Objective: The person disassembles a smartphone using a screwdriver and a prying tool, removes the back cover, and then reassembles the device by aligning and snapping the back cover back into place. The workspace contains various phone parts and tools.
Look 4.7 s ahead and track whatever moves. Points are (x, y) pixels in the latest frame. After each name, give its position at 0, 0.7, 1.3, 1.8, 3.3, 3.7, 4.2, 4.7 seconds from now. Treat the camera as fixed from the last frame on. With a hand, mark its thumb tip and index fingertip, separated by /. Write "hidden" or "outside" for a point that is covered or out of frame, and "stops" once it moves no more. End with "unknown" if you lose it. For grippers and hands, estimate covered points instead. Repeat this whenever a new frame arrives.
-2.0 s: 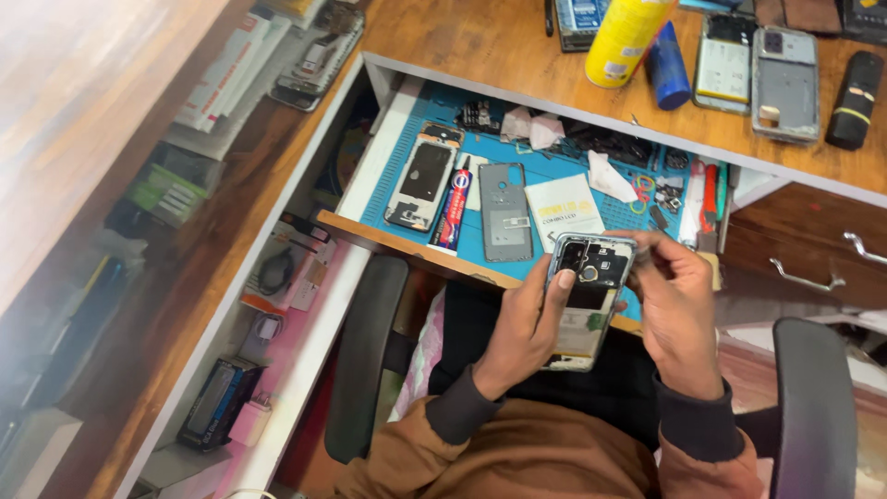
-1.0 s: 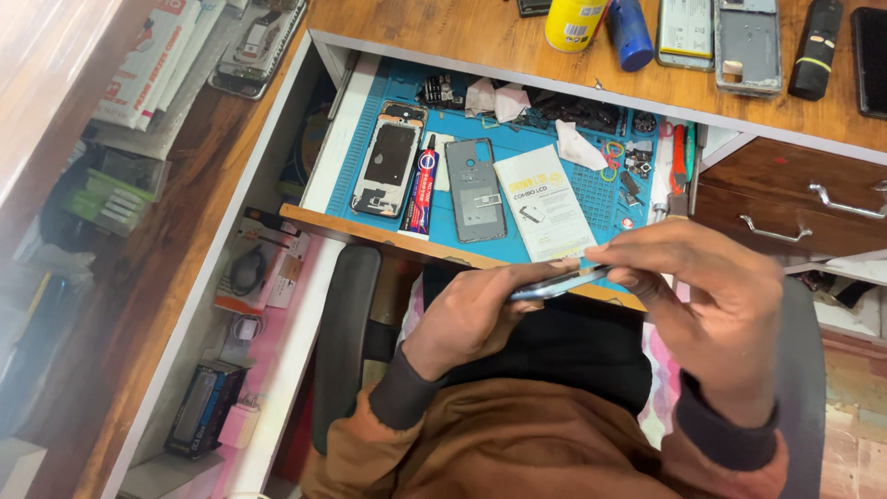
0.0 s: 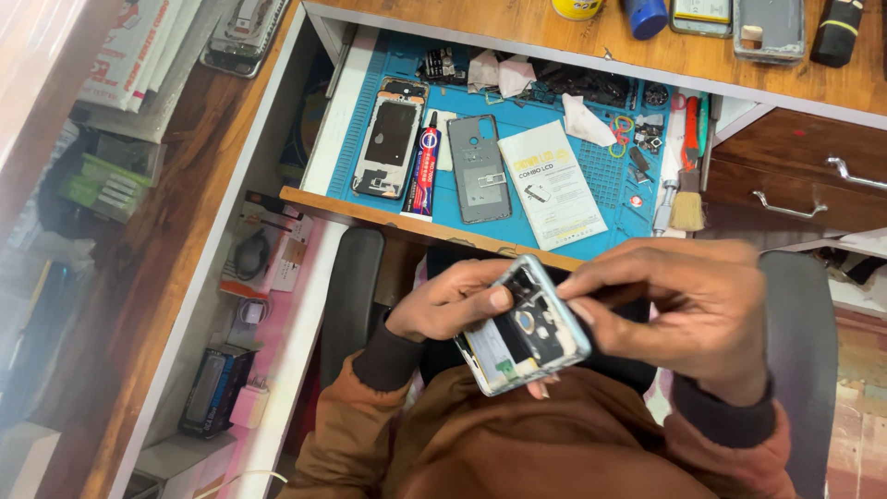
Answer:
blue smartphone without back cover: (521, 327) (529, 318) (570, 277) (576, 291) (529, 213) (562, 193) (547, 198) (536, 201)
left hand: (505, 297)/(541, 287) (515, 297)/(542, 274) (549, 302)/(552, 265) (556, 309)/(559, 276) (458, 173)/(502, 124) (546, 196)/(513, 120) (545, 205)/(502, 143) (573, 223)/(496, 146)
right hand: (580, 309)/(577, 277) (603, 276)/(585, 257) (601, 267)/(607, 247) (591, 289)/(604, 264) (590, 278)/(592, 232) (601, 271)/(594, 242) (619, 277)/(638, 252) (609, 268)/(621, 248)

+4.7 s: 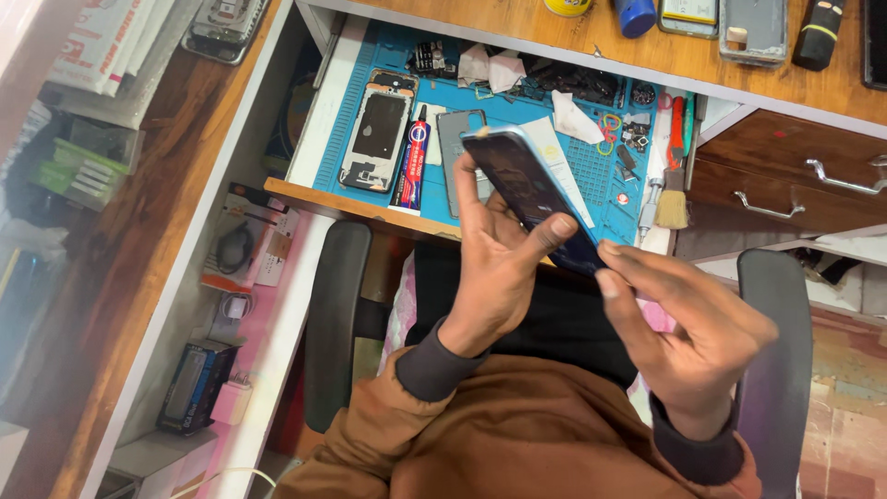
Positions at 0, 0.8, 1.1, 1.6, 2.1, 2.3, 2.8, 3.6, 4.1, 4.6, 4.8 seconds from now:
blue smartphone without back cover: (535, 198) (542, 211) (546, 216) (556, 225) (567, 241) (572, 255) (595, 257) (589, 246) (553, 216) (519, 211) (515, 210)
left hand: (572, 221)/(494, 141) (571, 234)/(506, 161) (566, 230)/(517, 177) (582, 235)/(534, 187) (585, 257)/(540, 216) (589, 263)/(550, 229) (582, 247)/(545, 172) (564, 237)/(535, 174) (508, 193)/(515, 174) (497, 210)/(462, 167) (483, 202)/(463, 159)
right hand: (608, 268)/(621, 247) (581, 250)/(602, 224) (589, 245)/(605, 221) (602, 242)/(622, 213) (630, 263)/(637, 225) (635, 270)/(650, 232) (579, 291)/(614, 208) (606, 271)/(615, 223) (603, 277)/(620, 231) (597, 258)/(609, 239) (574, 259)/(588, 224)

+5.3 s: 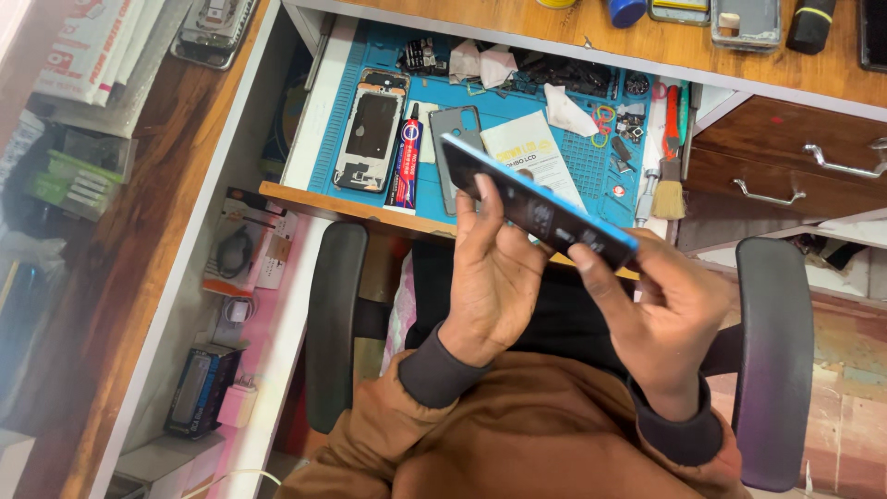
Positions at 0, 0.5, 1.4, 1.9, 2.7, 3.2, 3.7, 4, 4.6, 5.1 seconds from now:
blue smartphone without back cover: (538, 205) (611, 228) (555, 220) (556, 224) (546, 232) (523, 231) (506, 238) (498, 243) (496, 258) (515, 229)
left hand: (481, 190)/(494, 161) (591, 251)/(551, 173) (562, 232)/(525, 184) (561, 231)/(516, 190) (527, 229)/(490, 192) (512, 238)/(461, 200) (461, 239)/(409, 194) (475, 251)/(399, 209) (469, 262)/(420, 215) (452, 210)/(439, 166)
right hand: (581, 248)/(606, 225) (615, 215)/(644, 209) (586, 221)/(607, 194) (595, 223)/(614, 192) (568, 247)/(581, 204) (575, 260)/(581, 217) (602, 273)/(610, 230) (588, 272)/(597, 240) (553, 296)/(573, 257) (586, 287)/(595, 243)

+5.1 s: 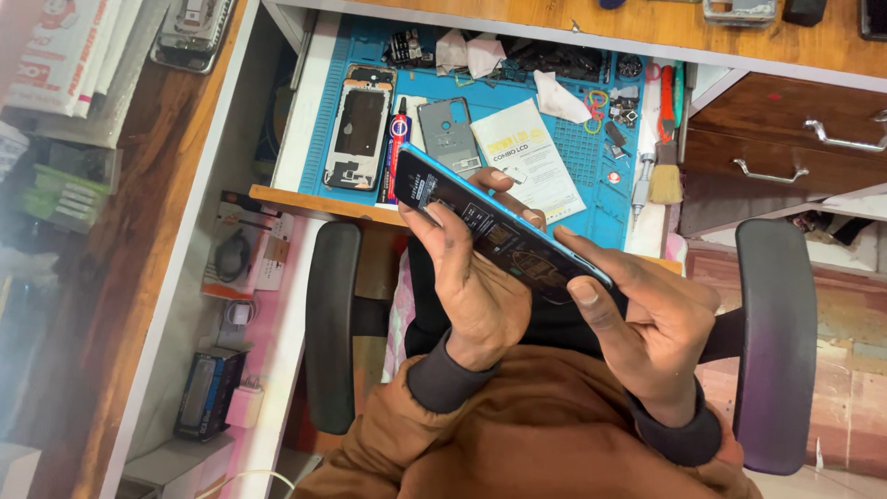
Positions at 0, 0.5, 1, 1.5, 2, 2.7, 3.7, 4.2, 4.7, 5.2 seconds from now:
blue smartphone without back cover: (499, 226) (508, 223) (573, 230) (576, 245) (576, 251) (577, 264) (618, 232) (631, 233) stops
left hand: (433, 210)/(420, 164) (440, 218)/(412, 163) (600, 261)/(586, 242) (609, 292)/(609, 275) (595, 280)/(612, 265) (582, 272)/(601, 246) (686, 328)/(718, 336) (758, 355)/(753, 315) (775, 410)/(814, 442) (719, 394)/(775, 396)
right hand: (573, 282)/(581, 237) (553, 286)/(573, 226) (604, 257)/(626, 238) (608, 283)/(643, 256) (611, 279)/(638, 254) (597, 286)/(625, 259) (641, 286)/(668, 263) (671, 256)/(665, 250) (672, 256)/(665, 259) (670, 254)/(667, 244)

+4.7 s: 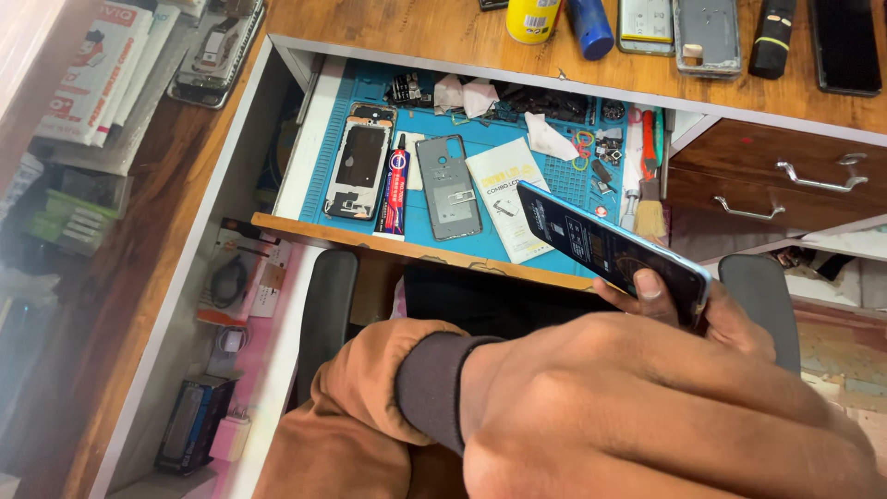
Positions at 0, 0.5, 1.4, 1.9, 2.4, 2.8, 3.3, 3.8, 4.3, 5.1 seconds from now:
blue smartphone without back cover: (613, 251) (608, 254) (596, 253) (607, 249) (593, 252) (583, 270) (565, 272) stops
left hand: (716, 398)/(749, 424) (676, 389)/(718, 387) (669, 333)/(690, 320) (214, 42)/(263, 13) (500, 162)/(506, 120) (612, 282)/(611, 260) (603, 304)/(595, 278) (593, 300)/(591, 278) (592, 298)/(600, 264) (600, 305)/(592, 277)
right hand: (643, 273)/(639, 276) (641, 270)/(640, 262) (631, 267)/(629, 259) (635, 266)/(638, 255) (633, 267)/(626, 252) (616, 292)/(625, 276) (603, 310)/(618, 282) (590, 310)/(615, 278) (583, 302)/(605, 277) (594, 298)/(613, 274)

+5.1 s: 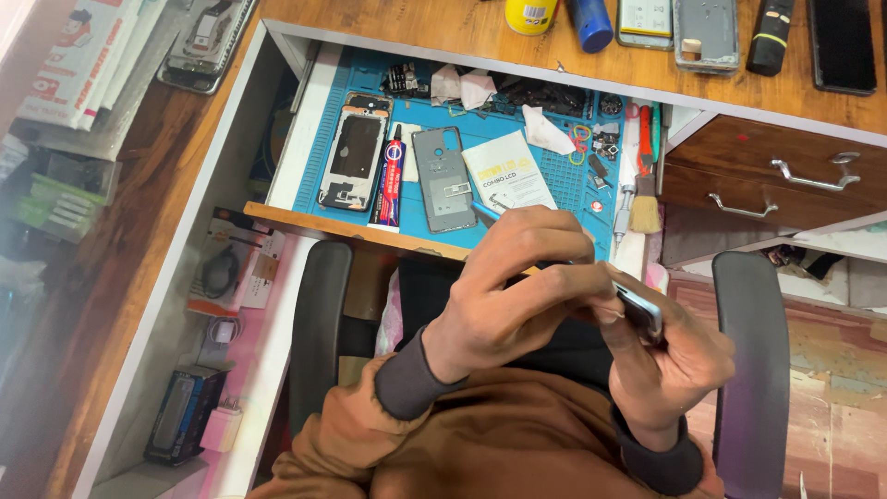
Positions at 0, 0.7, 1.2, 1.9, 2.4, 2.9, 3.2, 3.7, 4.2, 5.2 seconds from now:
blue smartphone without back cover: (571, 270) (563, 271) (565, 273) (503, 303) (519, 307) (580, 298) (537, 288) (469, 252) (462, 248) (527, 192)
white Combo LCD packet: (511, 184) (511, 184) (511, 184) (511, 184) (511, 184) (511, 184) (511, 184) (511, 184) (527, 190) (524, 200)
left hand: (612, 304)/(607, 275) (593, 296)/(601, 273) (595, 290)/(594, 277) (508, 307)/(515, 292) (517, 300)/(523, 290) (587, 361)/(572, 244) (566, 332)/(527, 227) (450, 216)/(496, 202) (443, 215)/(479, 199) (650, 464)/(690, 446)
right hand: (603, 297)/(623, 273) (594, 303)/(616, 276) (594, 303)/(620, 270) (527, 330)/(539, 296) (540, 324)/(551, 292) (586, 280)/(575, 274) (592, 293)/(556, 255) (543, 225)/(545, 204) (517, 229)/(558, 181) (533, 214)/(556, 194)

